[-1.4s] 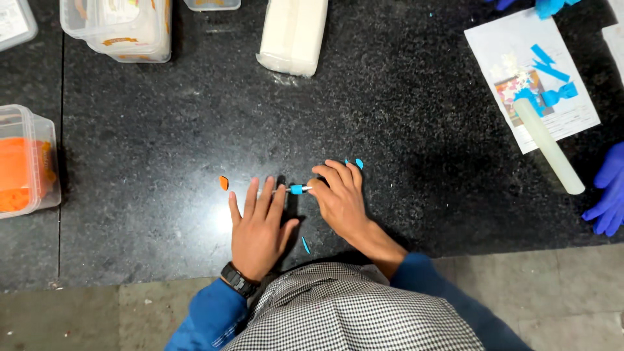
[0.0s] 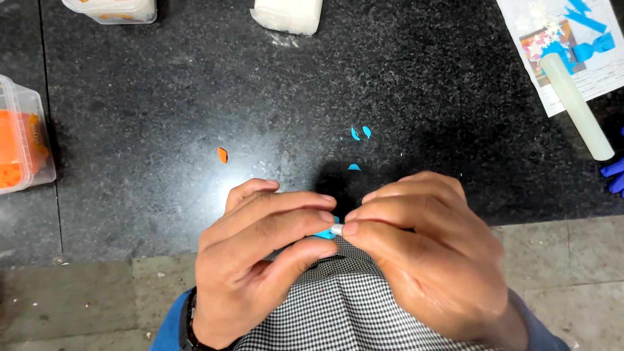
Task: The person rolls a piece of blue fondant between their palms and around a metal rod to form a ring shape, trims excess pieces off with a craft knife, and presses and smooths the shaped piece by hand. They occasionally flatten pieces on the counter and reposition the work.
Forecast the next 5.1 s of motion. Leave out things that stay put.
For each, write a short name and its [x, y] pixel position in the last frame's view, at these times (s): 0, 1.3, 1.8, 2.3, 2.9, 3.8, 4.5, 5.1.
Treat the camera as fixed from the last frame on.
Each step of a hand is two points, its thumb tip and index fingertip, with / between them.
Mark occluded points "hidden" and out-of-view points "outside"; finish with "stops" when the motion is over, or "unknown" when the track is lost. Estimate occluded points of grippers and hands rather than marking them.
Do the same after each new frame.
blue fondant ring: [326, 232] [324, 248] [319, 243] [324, 242] [333, 251] [323, 232] [320, 256] [319, 259]
silver craft knife: [336, 229] [336, 252] [337, 230] [338, 230] [350, 240] [334, 220] [327, 268] [331, 269]
left hand: [333, 251]/[322, 221] [323, 270]/[310, 244] [315, 269]/[335, 226] [309, 251]/[340, 231] [319, 262]/[342, 228] [315, 251]/[330, 210] [321, 285]/[315, 238] [328, 283]/[317, 244]
right hand: [347, 238]/[352, 225] [341, 266]/[348, 254] [355, 245]/[379, 184] [346, 258]/[361, 196] [343, 266]/[351, 207] [348, 252]/[360, 219] [339, 256]/[355, 242] [339, 259]/[358, 243]

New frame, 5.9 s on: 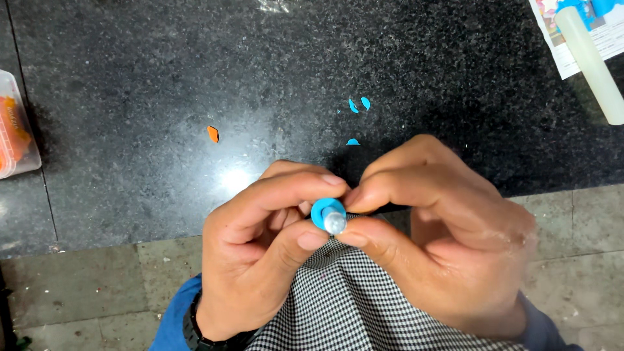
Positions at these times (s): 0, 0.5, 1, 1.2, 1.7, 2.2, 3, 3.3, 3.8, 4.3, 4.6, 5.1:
blue fondant ring: [325, 211] [324, 208] [322, 201] [323, 204] [321, 204] [321, 204] [309, 200] [315, 203] [306, 198] [306, 194] [306, 186] [327, 198]
silver craft knife: [333, 220] [334, 202] [309, 209] [313, 214] [309, 215] [310, 214] [291, 203] [300, 209] [283, 198] [286, 183] [313, 212] [331, 184]
left hand: [316, 231]/[326, 188] [317, 225]/[326, 188] [320, 224]/[307, 188] [322, 226]/[310, 193] [319, 227]/[307, 193] [320, 227]/[308, 192] [303, 228]/[293, 186] [313, 228]/[301, 191] [301, 222]/[289, 183] [300, 215]/[291, 178] [281, 197]/[306, 162] [304, 203]/[330, 169]
right hand: [342, 227]/[361, 188] [347, 220]/[355, 183] [339, 202]/[357, 186] [342, 198]/[357, 187] [341, 199]/[353, 189] [341, 198]/[354, 189] [336, 200]/[353, 184] [336, 198]/[349, 184] [332, 205]/[350, 184] [344, 204]/[356, 184] [335, 210]/[356, 179] [343, 206]/[359, 177]

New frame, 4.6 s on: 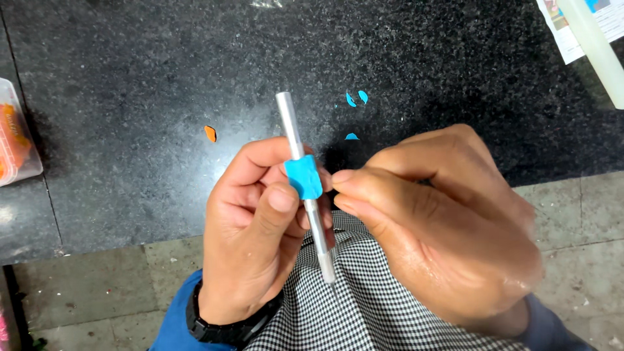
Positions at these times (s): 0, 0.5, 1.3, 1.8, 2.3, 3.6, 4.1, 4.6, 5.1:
blue fondant ring: [303, 177] [325, 190] [304, 139] [300, 116] [297, 109] [294, 105] [294, 113] [299, 134] [298, 132]
silver craft knife: [311, 204] [329, 175] [295, 141] [290, 118] [287, 111] [286, 106] [285, 114] [292, 137] [290, 133]
left hand: [276, 189]/[303, 154] [301, 195]/[328, 160] [302, 165]/[292, 134] [322, 156]/[280, 103] [320, 149]/[277, 94] [320, 141]/[277, 86] [320, 153]/[277, 96] [321, 185]/[283, 133] [322, 179]/[281, 125]
right hand: [333, 201]/[352, 167] [341, 197]/[356, 166] [314, 143]/[310, 123] [299, 146]/[306, 85] [294, 135]/[300, 73] [292, 132]/[299, 70] [296, 142]/[300, 79] [308, 171]/[310, 117] [301, 164]/[301, 106]

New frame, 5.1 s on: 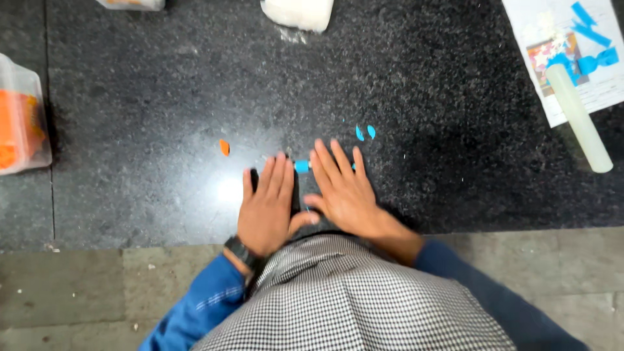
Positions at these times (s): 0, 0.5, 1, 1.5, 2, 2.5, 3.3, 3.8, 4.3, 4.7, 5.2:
blue fondant ring: [302, 167] [301, 170] [294, 134] [293, 178] [305, 189] [313, 202] [296, 187] [296, 177] [310, 187] [307, 186] [308, 219]
silver craft knife: [294, 167] [292, 171] [286, 135] [282, 178] [322, 192] [346, 201] [387, 223] [394, 190] [448, 178] [409, 181] [370, 230]
left hand: [319, 214]/[287, 158] [318, 228]/[285, 169] [316, 164]/[279, 108] [277, 194]/[274, 169] [309, 205]/[301, 173] [322, 215]/[320, 190] [273, 176]/[313, 180] [278, 162]/[305, 176] [297, 188]/[310, 171] [308, 198]/[306, 175] [304, 235]/[300, 207]
right hand: [301, 197]/[309, 144] [304, 212]/[310, 156] [291, 158]/[298, 99] [310, 182]/[309, 169] [324, 197]/[325, 186] [363, 208]/[364, 186] [392, 200]/[372, 201] [386, 200]/[372, 191] [448, 185]/[444, 174] [418, 200]/[415, 173] [379, 239]/[373, 216]

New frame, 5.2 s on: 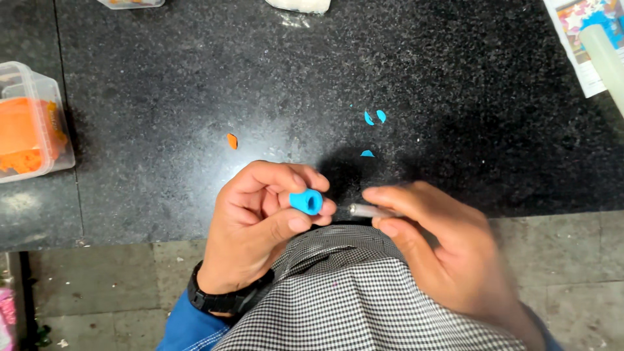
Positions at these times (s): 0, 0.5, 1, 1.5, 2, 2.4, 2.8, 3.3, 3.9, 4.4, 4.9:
silver craft knife: [374, 212] [378, 234] [376, 236] [377, 236] [376, 235] stops
left hand: [303, 218]/[298, 190] [299, 235]/[289, 203] [299, 236]/[287, 202] [301, 231]/[286, 201] [303, 229]/[290, 199] [300, 227]/[286, 198] [303, 228]/[287, 201] [303, 230]/[283, 204] [307, 233]/[288, 199] [306, 230]/[284, 200] [303, 223]/[279, 195]
right hand: [385, 221]/[378, 197] [390, 244]/[388, 217] [394, 245]/[388, 220] [390, 245]/[386, 218] [388, 245]/[386, 217] [389, 246]/[385, 217] [387, 246]/[384, 217] [385, 245]/[380, 217] stops

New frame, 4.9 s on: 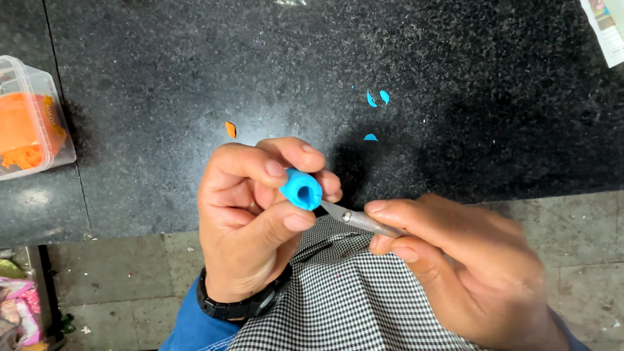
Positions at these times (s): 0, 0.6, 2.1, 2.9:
blue fondant ring: [301, 189] [309, 192] [319, 152] [317, 132]
silver craft knife: [377, 226] [377, 226] [394, 189] [387, 150]
left hand: [305, 215]/[278, 186] [312, 216]/[283, 189] [312, 167]/[313, 132] [317, 146]/[311, 121]
right hand: [391, 239]/[384, 204] [390, 241]/[383, 206] [394, 195]/[397, 171] [386, 160]/[384, 137]

